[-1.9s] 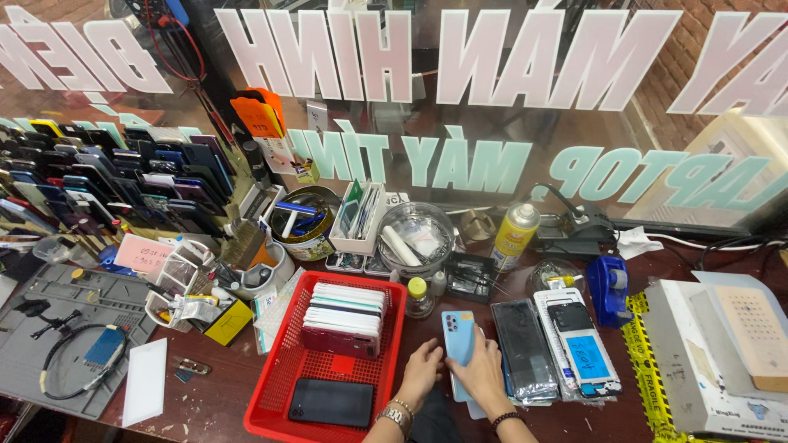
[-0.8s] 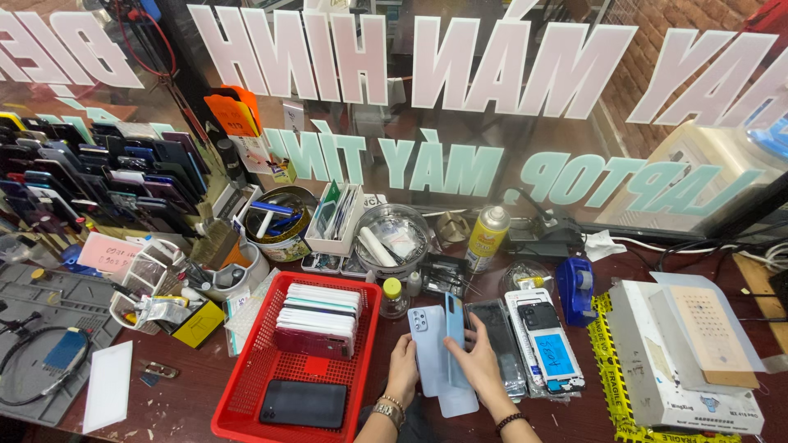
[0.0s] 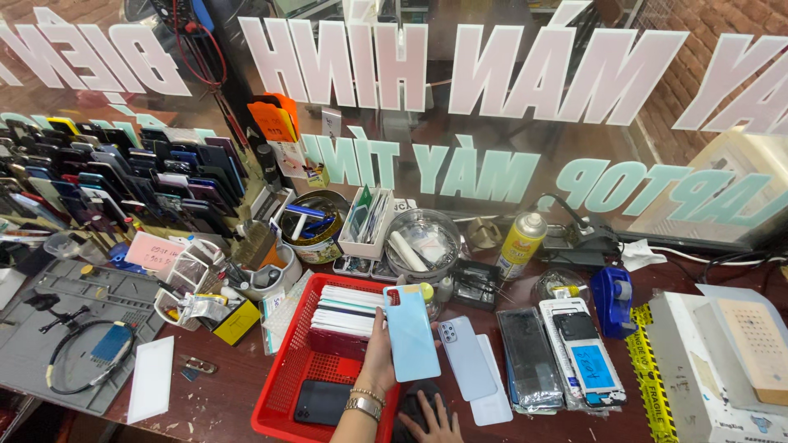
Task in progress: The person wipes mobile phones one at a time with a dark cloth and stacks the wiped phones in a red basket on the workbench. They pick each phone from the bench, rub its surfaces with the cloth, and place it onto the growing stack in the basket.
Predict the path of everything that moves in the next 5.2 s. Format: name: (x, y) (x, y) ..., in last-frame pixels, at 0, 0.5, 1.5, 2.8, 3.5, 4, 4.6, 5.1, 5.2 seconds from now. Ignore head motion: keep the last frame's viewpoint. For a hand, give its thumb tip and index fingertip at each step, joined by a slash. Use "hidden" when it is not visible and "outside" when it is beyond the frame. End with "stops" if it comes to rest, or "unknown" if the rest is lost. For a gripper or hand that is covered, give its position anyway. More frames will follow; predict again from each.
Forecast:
dark cloth: (421, 401) (426, 331) (427, 324) (428, 413) stops
sky-blue phone back: (410, 332) (425, 357) (412, 345) (329, 345) (326, 337) (337, 342) stops
lavender phone back with handwriting: hidden hidden hidden hidden hidden hidden (444, 342) (404, 335) (400, 334)
pale grey-blue phone back: (467, 357) (467, 357) (467, 357) (467, 357) (459, 346) (458, 343) (461, 346) (464, 348) (473, 360)
left hand: (381, 309)/(417, 304) (413, 316)/(440, 314) (390, 323)/(419, 312) (335, 360)/(328, 352) (374, 327)/(353, 309) (437, 348)/(433, 339) (428, 321)/(450, 321) (402, 334)/(407, 320) (397, 333)/(402, 318)
right hand: (411, 430)/(402, 402) (429, 345)/(439, 303) (420, 341)/(432, 316) (364, 350)/(360, 343) (444, 357)/(468, 328) (451, 367)/(476, 327) (456, 350)/(472, 316) (447, 374)/(458, 343) (427, 398)/(433, 360)

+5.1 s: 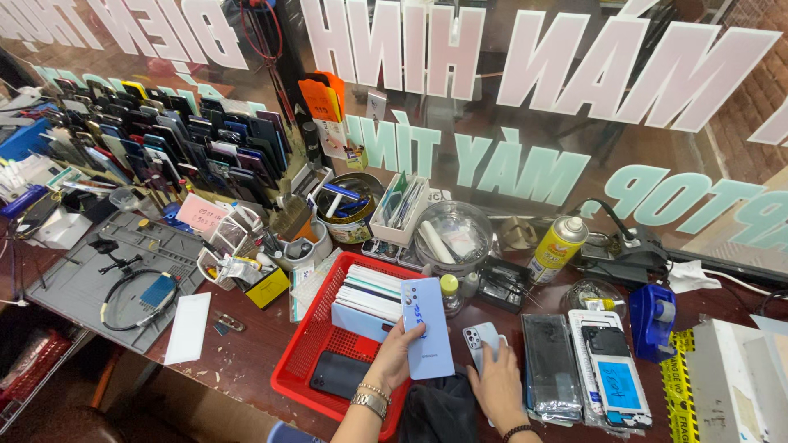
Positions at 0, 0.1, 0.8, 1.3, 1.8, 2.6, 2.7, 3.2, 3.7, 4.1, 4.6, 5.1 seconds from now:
dark cloth: (437, 410) (437, 410) (433, 323) (443, 288) (442, 394) (442, 394) (442, 394) (442, 394) (442, 394) (432, 400) (432, 301) (456, 283)
lavender phone back with handwriting: (426, 327) (421, 326) (441, 304) (446, 340) (379, 319) (357, 320) stops
pale grey-blue phone back: (485, 349) (493, 363) (493, 363) (493, 363) (493, 363) (493, 363) (493, 363) (479, 353) (436, 323) (420, 306) (442, 339) (461, 335)
left hand: (424, 325)/(430, 312) (419, 324)/(426, 310) (415, 303)/(445, 299) (429, 312)/(447, 302) (367, 329)/(367, 311) (352, 357)/(350, 311) (353, 351)/(350, 306) (440, 343)/(439, 306) (417, 299)/(447, 302) (394, 286)/(430, 284) (421, 298)/(450, 289) (425, 291)/(466, 285)
right hand: (464, 372)/(480, 343) (441, 393)/(451, 356) (426, 332)/(435, 293) (443, 290)/(461, 267) (438, 368)/(449, 343) (385, 325)/(381, 316) (385, 328)/(384, 316) (473, 375)/(495, 343) (459, 326)/(470, 307) (443, 402)/(431, 370) (443, 291)/(449, 259) (466, 276)/(474, 256)

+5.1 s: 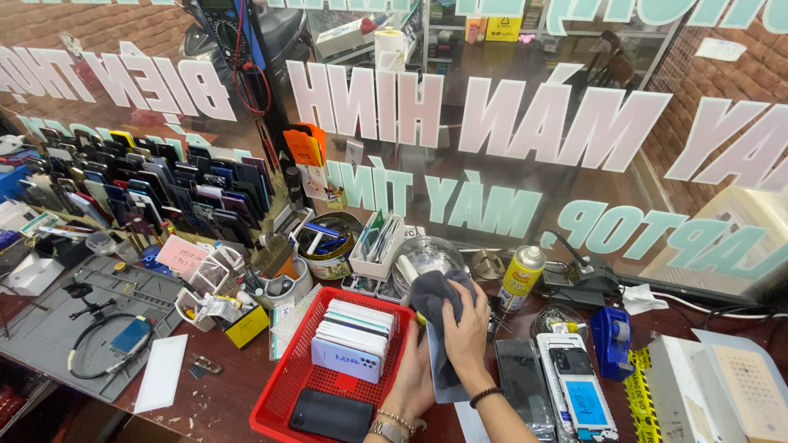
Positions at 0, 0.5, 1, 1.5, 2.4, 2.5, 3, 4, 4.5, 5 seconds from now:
dark cloth: (436, 308) (452, 333) (488, 328) (420, 421) outside outside outside (440, 356) (456, 337) (455, 432)
pale grey-blue phone back: (443, 363) (446, 320) (465, 349) (399, 336) (346, 367) stops
white phone back with two camera holes: (472, 421) (472, 421) (472, 421) (472, 421) (472, 421) (472, 421) (464, 393) (433, 337) (442, 357) (377, 350)
left hand: (408, 321)/(446, 315) (418, 310)/(461, 311) (450, 322)/(480, 320) (401, 334)/(406, 320) (341, 381)/(346, 334) (363, 367)/(363, 323) (454, 406)/(442, 373) (419, 344)/(429, 333) (435, 354)/(447, 340) (360, 359)/(366, 342)
right hand: (445, 305)/(451, 285) (456, 336)/(465, 316) (483, 319)/(495, 305) (428, 425)/(439, 392) (378, 362)/(380, 351) (427, 354)/(431, 347) (465, 410)/(483, 384) (450, 362)/(462, 339) (460, 324)/(468, 306) (411, 350)/(412, 338)

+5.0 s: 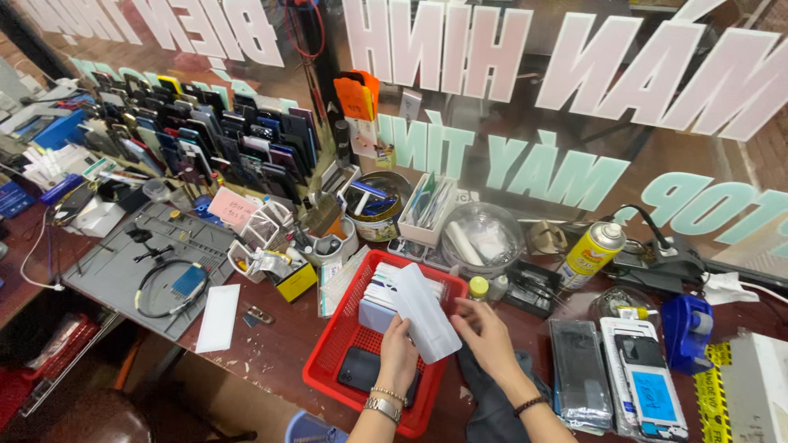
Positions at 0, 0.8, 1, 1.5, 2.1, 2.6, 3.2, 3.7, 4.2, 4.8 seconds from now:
white phone back with two camera holes: (422, 313) (393, 326) (383, 325) (388, 329) stops
black phone back in plastic sleeve: (580, 373) (580, 373) (580, 373) (571, 365) (534, 359) (481, 328) (445, 311) (450, 320) (440, 325) (440, 325)
dark teal phone back in plastic sleeve: hidden hidden hidden hidden (586, 379) (586, 379) (586, 379) (586, 377) (578, 370) (513, 335)
left hand: (407, 321)/(412, 304) (391, 319)/(373, 309) (428, 312)/(408, 292) (547, 382)/(541, 371) (517, 337)/(540, 345) (477, 327)/(483, 313) (443, 333)/(441, 316) (447, 335)/(445, 331) (487, 329)/(486, 318) (482, 317)/(507, 315)
right hand: (461, 319)/(462, 307) (422, 314)/(424, 296) (501, 311)/(510, 298) (570, 392)/(605, 359) (565, 367)/(567, 354) (499, 371)/(506, 349) (433, 357)/(442, 342) (538, 381)/(562, 360) (556, 399)/(589, 364) (524, 374)/(543, 348)

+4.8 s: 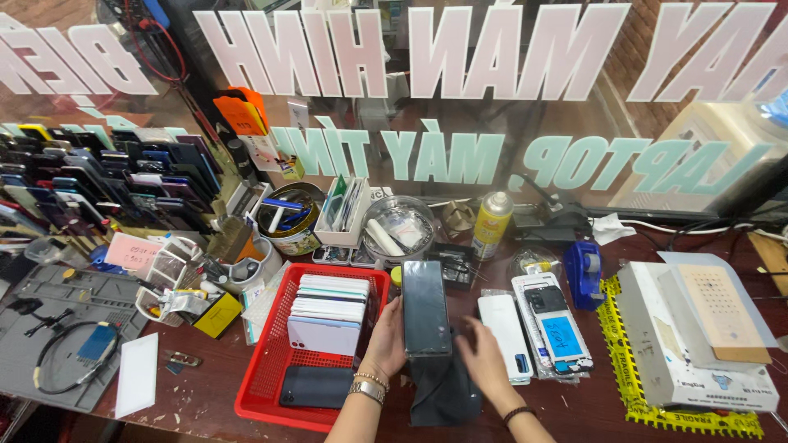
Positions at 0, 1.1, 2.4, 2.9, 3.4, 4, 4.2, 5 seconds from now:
dark cloth: (443, 391) (443, 391) (443, 391) (443, 391) (443, 391) (430, 332) (396, 309) (426, 292)
dark teal phone back in plastic sleeve: (425, 309) (388, 330) (372, 316) (370, 322) stops
white phone back with rectangular camera cutout: (505, 336) (505, 336) (505, 336) (499, 324) (417, 352) (382, 327) (386, 328) (402, 331)
left hand: (397, 300)/(422, 293) (373, 324)/(380, 310) (369, 342)/(365, 329) (463, 342)/(461, 334) (405, 315)/(444, 335) (363, 312)/(390, 304) (390, 323)/(413, 311) (389, 313)/(415, 311)
right hand: (450, 343)/(464, 315) (428, 335)/(433, 319) (385, 315)/(390, 301) (484, 359)/(506, 316) (441, 369)/(422, 320) (433, 339)/(439, 316) (391, 348)/(389, 313) (434, 306)/(435, 291)

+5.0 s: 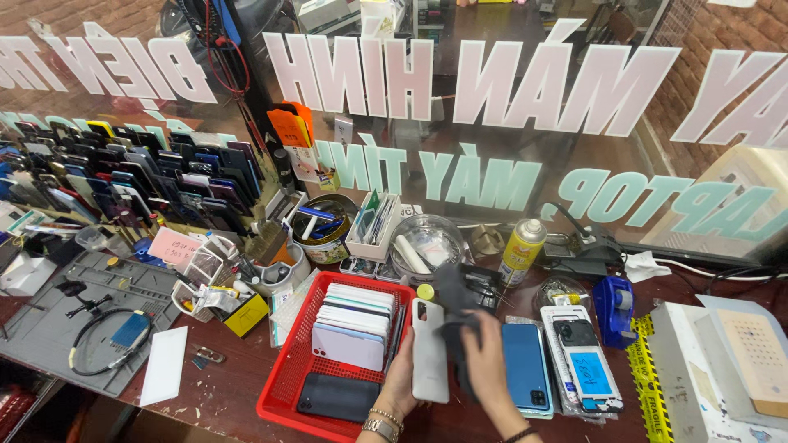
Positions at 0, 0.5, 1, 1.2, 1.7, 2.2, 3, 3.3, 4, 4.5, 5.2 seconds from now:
dark cloth: (458, 314) (435, 307) (470, 350) (478, 356) (478, 356) (478, 356) (478, 356) (478, 356) (478, 356) (478, 356) (447, 371)
white phone back with rectangular camera cutout: (430, 351) (420, 341) (411, 331) (377, 327) (339, 349) (352, 337) (352, 337) hidden hidden hidden hidden
black phone back: (339, 399) (339, 399) (339, 399) (339, 399) (339, 399) (344, 393) (339, 360) (345, 349) (353, 352) stops
deep blue phone back: (526, 367) (526, 367) (526, 367) (526, 367) (526, 367) (526, 367) (526, 367) (526, 367) (530, 355) (470, 347) (430, 338)
left hand: (418, 331)/(443, 332) (409, 320)/(440, 319) (399, 322)/(404, 315) (364, 324)/(365, 316) (347, 359)/(339, 348) (329, 349)/(325, 340) (311, 348)/(313, 338) (334, 360)/(328, 334) (459, 342)/(457, 322) (457, 336)/(477, 345) (412, 327)/(440, 334)
right hand: (465, 329)/(467, 314) (428, 347)/(432, 324) (447, 335)/(451, 322) (391, 340)/(387, 321) (362, 353)/(352, 337) (355, 390)/(357, 363) (363, 371)/(358, 355) (364, 355)/(360, 342) (512, 389)/(532, 348) (464, 366)/(481, 337) (457, 363)/(465, 339)

